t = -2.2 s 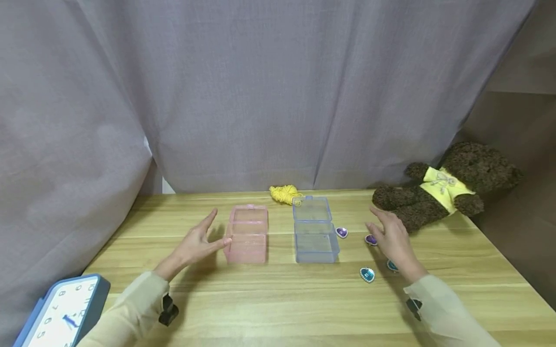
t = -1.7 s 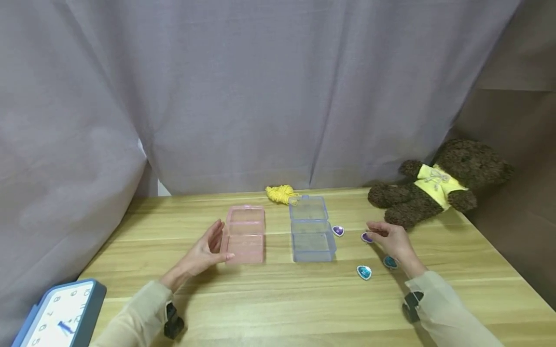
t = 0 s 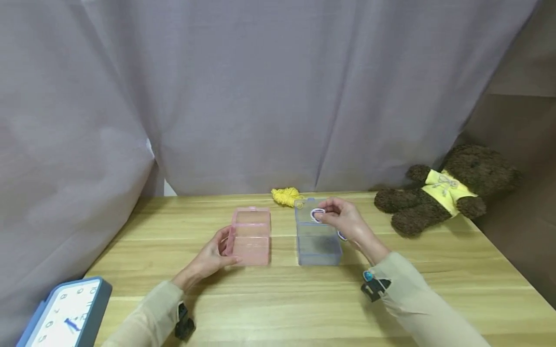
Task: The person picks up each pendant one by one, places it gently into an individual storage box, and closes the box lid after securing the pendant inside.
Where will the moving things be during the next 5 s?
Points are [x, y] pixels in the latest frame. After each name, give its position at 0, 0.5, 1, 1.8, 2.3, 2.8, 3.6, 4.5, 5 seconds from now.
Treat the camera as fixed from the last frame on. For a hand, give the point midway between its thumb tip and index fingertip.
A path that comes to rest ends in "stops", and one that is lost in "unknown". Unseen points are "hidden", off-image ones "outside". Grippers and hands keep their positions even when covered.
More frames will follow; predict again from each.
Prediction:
purple gem pendant: [318, 215] [243, 241] [236, 251] [238, 256] stops
purple gem pendant: [342, 235] [342, 235] [342, 235] [342, 235] [342, 235] [343, 234] hidden [240, 238] [237, 243]
right hand: [325, 213] [252, 239] [246, 251] [254, 237] [349, 212] [352, 232] unknown

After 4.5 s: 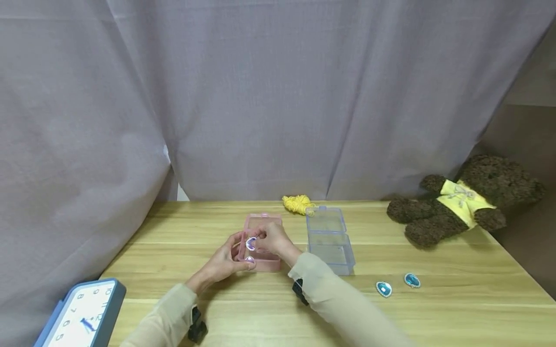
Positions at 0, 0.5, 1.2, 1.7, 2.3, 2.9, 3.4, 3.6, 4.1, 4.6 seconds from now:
blue gem pendant: [412, 280] [412, 280] [412, 280] [412, 280] [412, 280] [413, 279] [403, 270] [375, 250] [323, 252] [315, 258]
left hand: [260, 247] [260, 248] [260, 248] [255, 241] [325, 251] stops
right hand: [262, 242] [261, 247] [263, 247] [306, 223] [407, 257] [417, 274] [408, 265] [381, 248] [331, 249] [326, 259]

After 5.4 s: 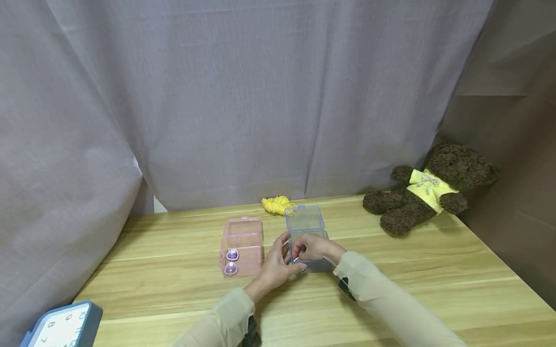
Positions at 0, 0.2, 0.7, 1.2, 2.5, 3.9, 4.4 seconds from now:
blue gem pendant: [363, 280] [363, 280] [363, 280] [359, 271] [295, 251] stops
right hand: [309, 258] [310, 253] [364, 266] [366, 265] [307, 246] [330, 216] [336, 218]

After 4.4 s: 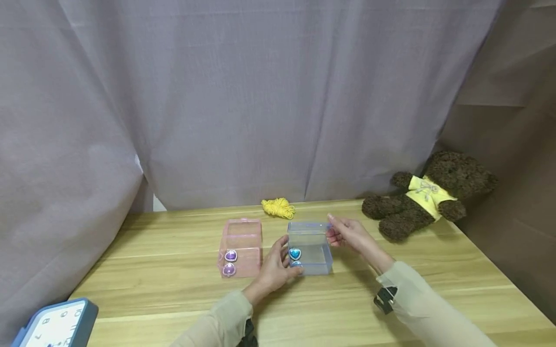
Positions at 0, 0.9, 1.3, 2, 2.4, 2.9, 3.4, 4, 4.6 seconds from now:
left hand: [304, 251] [304, 247] [303, 239] [238, 235] [234, 254] stops
right hand: [336, 222] [334, 243] [336, 238] [288, 212] [269, 217] [269, 220] [269, 219] [267, 246] [268, 247]

